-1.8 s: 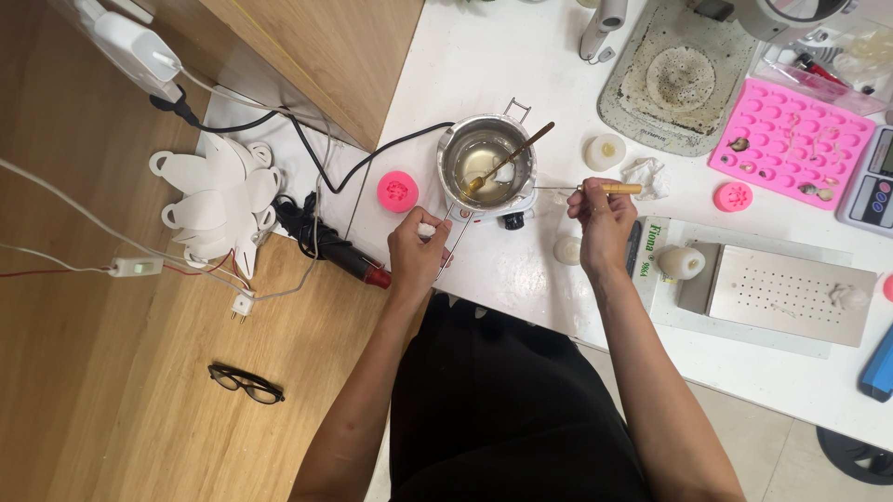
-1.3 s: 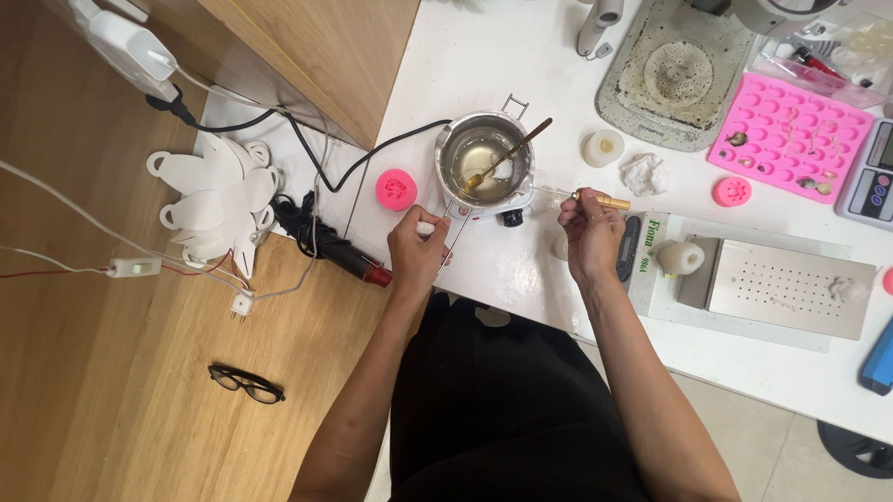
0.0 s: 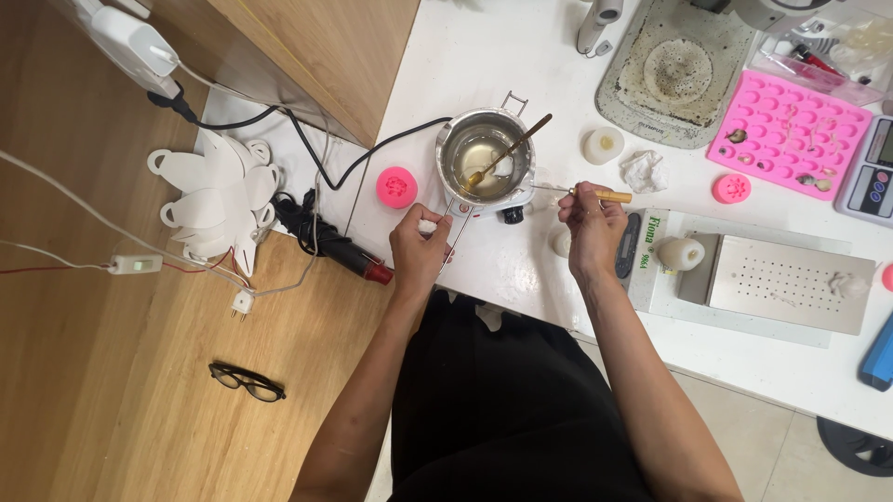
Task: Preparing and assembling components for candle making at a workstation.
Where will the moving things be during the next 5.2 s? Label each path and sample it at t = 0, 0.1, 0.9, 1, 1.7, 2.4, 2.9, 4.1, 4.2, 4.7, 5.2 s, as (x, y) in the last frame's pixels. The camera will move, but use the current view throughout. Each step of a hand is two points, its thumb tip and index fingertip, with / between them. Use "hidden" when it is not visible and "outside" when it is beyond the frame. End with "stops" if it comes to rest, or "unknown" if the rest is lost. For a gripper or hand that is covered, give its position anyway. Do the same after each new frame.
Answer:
white wax flower: (427, 226) (427, 226) (427, 204) (471, 189) (511, 172) (513, 171) (506, 165) (457, 145) (465, 146) (520, 167) (580, 190)
wooden-handled awl: (582, 192) (580, 190) (581, 171) (583, 171) (584, 166) (604, 172) (609, 172) (608, 174) (610, 176) (682, 204) (861, 353)
left hand: (450, 218)/(442, 228) (450, 218)/(442, 228) (455, 195)/(448, 189) (497, 189)/(484, 180) (515, 176)/(515, 174) (528, 185)/(516, 175) (507, 181)/(492, 182) (446, 103)/(475, 136) (442, 112)/(486, 133) (469, 149)/(472, 114) (574, 186)/(584, 165)
right hand: (584, 184)/(576, 191) (585, 180)/(577, 185) (577, 161)/(569, 167) (580, 161)/(572, 168) (580, 155)/(574, 162) (605, 159)/(595, 168) (613, 159)/(602, 170) (612, 165)/(604, 172) (616, 167)/(605, 171) (676, 200)/(672, 193) (828, 358)/(856, 332)

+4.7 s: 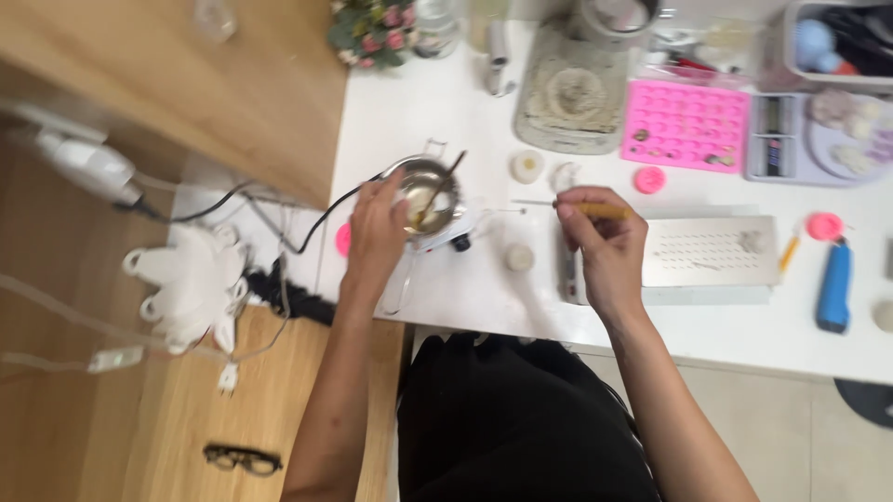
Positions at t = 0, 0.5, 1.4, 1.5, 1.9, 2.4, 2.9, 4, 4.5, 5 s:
white wax flower: (445, 205) (498, 214) (698, 219) (718, 221) (775, 222) (795, 223) (786, 217) (780, 228) (739, 228) (754, 222)
wooden-handled awl: (569, 206) (795, 308) (791, 267) (791, 267) (791, 267) (791, 267) (791, 267) (791, 267) (791, 267) (808, 255)
short white wick: (705, 265) (705, 265) (761, 249) (768, 246) (801, 237) (824, 236) (805, 228) hidden (749, 256) (765, 254)
left hand: (402, 199)/(398, 170) (490, 211)/(498, 193) (691, 222)/(699, 194) (709, 225)/(718, 193) (778, 231)/(774, 191) (790, 242)/(801, 198) (791, 235)/(793, 193) (781, 243)/(776, 198) (735, 236)/(740, 202) (752, 229)/(752, 190)
right hand: (566, 204)/(563, 199) (772, 319)/(788, 289) (689, 294)/(685, 286) (684, 295)/(683, 291) (809, 242)/(807, 237) (805, 234)/(821, 233) (812, 230)/(815, 223) (792, 248)/(796, 247) (810, 232)/(817, 233) (801, 248)/(797, 237)

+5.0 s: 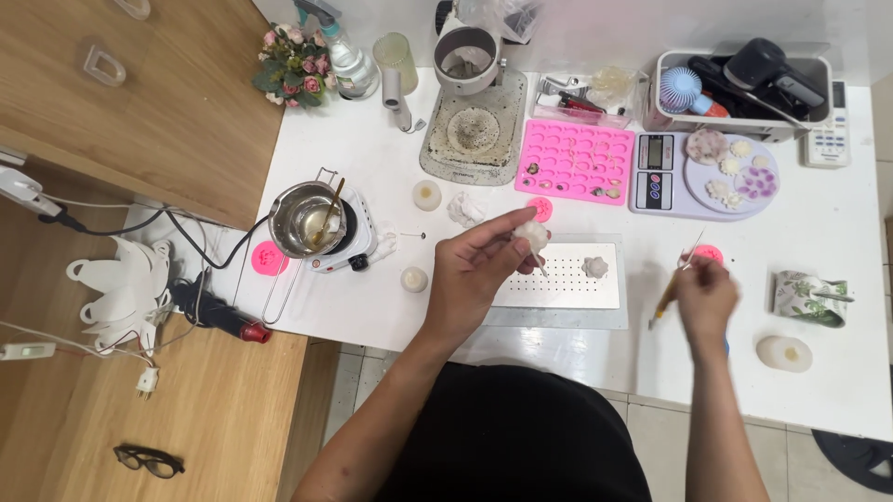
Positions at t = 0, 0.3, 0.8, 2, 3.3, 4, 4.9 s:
white wax flower: (532, 237) (548, 233) (540, 235) (441, 221) (195, 243) (281, 228) (522, 259)
wooden-handled awl: (678, 276) (606, 290) (591, 286) (591, 269) (306, 215) (585, 268) (654, 339)
left hand: (524, 243)/(532, 209) (538, 240)/(546, 206) (533, 245)/(541, 209) (442, 231)/(443, 203) (203, 245)/(210, 230) (292, 235)/(298, 216) (466, 258)/(470, 245)
right hand: (684, 271)/(684, 260) (626, 303)/(608, 285) (603, 291)/(587, 272) (589, 279)/(593, 267) (311, 229)/(319, 234) (573, 271)/(581, 285) (657, 340)/(666, 345)

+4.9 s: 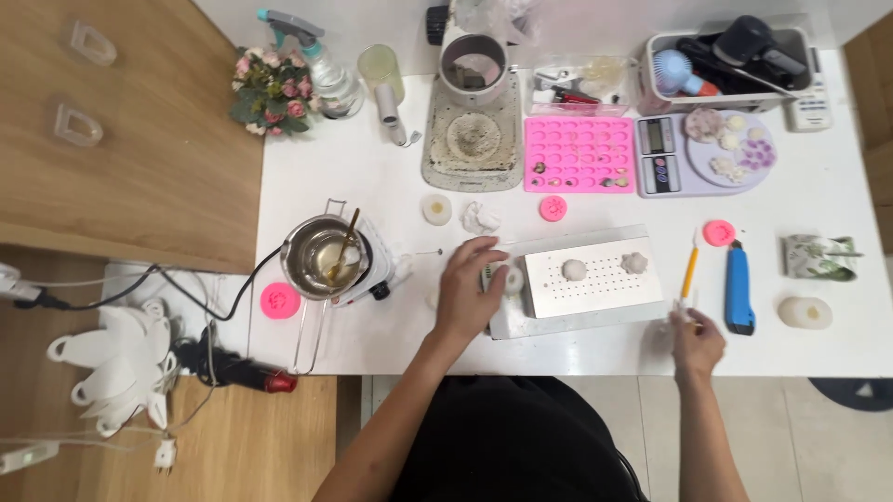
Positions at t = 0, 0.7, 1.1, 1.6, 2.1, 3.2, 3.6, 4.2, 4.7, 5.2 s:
wooden-handled awl: (679, 315) (570, 317) (569, 311) (571, 309) (569, 307) (614, 314) (616, 314) (515, 307) (423, 234) (410, 249)
left hand: (502, 272)/(503, 257) (541, 311)/(532, 275) (542, 310)/(532, 274) (542, 309)/(531, 273) (541, 310)/(532, 272) (545, 289)/(546, 283) (552, 316)/(549, 296) (338, 261)/(327, 280) (319, 457)/(301, 421) outside
right hand: (679, 315)/(688, 318) (570, 322)/(571, 315) (570, 317)/(569, 311) (573, 314)/(569, 309) (573, 314)/(570, 307) (614, 317)/(608, 311) (618, 317)/(613, 311) (522, 312)/(510, 293) (429, 259)/(417, 240) (355, 214)/(362, 207)

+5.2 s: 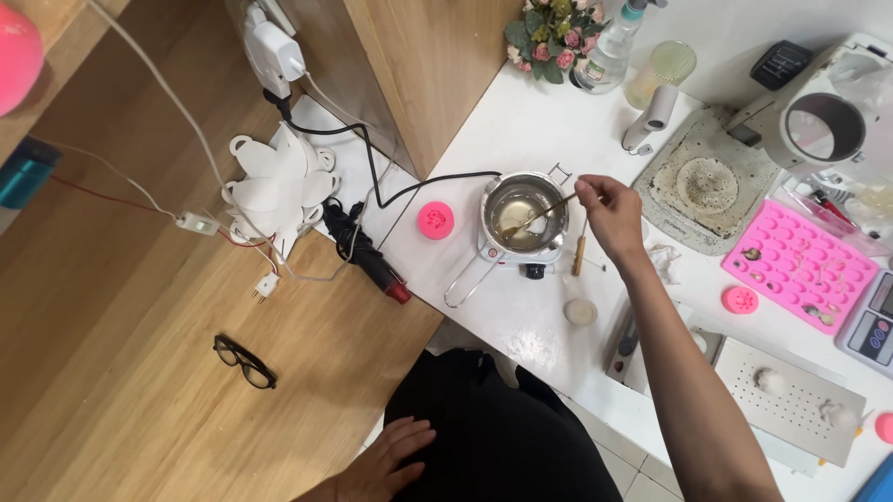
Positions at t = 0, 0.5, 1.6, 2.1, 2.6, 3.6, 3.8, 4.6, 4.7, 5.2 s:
long gold spoon: (541, 213) (531, 208) (576, 229) (567, 232) (556, 233) (571, 251) (567, 239) (563, 235) (564, 234) hidden
left hand: (418, 489)/(420, 459) (366, 332)/(358, 281) (504, 276)/(486, 278) (504, 278)/(486, 275) (499, 279)/(479, 259) (496, 276)/(480, 248) (542, 255)/(539, 234) (504, 257)/(492, 240) (497, 259)/(486, 242) (563, 232)/(568, 214)
right hand: (583, 184)/(584, 181) (566, 182)/(564, 180) (617, 237)/(610, 230) (593, 240)/(592, 241) (581, 241)/(579, 240) (597, 255)/(592, 256) (599, 260)/(595, 247) (594, 256)/(591, 254) (595, 256)/(591, 252) (575, 241)/(578, 219)

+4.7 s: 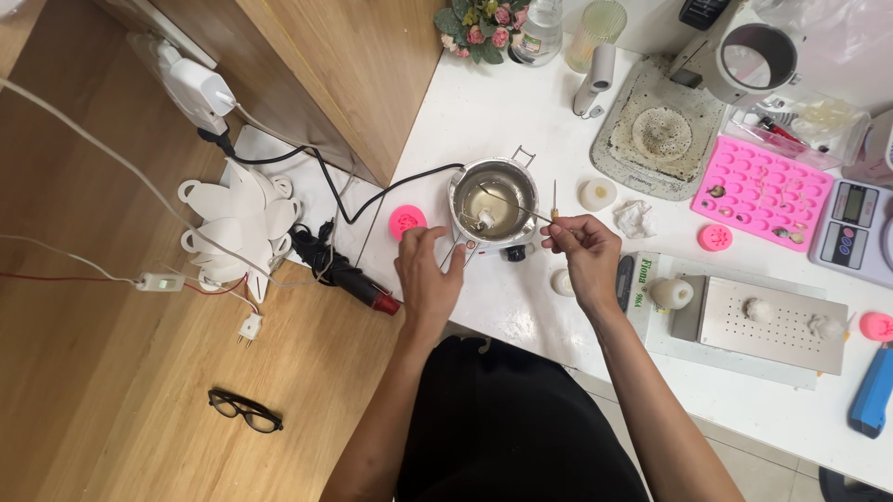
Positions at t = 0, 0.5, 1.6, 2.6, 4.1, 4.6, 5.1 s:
long gold spoon: (523, 209) hidden (495, 201) (488, 197) (484, 197) (490, 194) (492, 194)
yellow sculpting tool with white tips: hidden (872, 339) hidden (498, 228) (514, 224) (520, 221) (502, 221)
left hand: (464, 246)/(449, 231) (522, 207)/(525, 189) (478, 192)/(470, 205) (467, 201)/(465, 217) stops
right hand: (558, 225)/(554, 222) (536, 213)/(535, 192) unknown

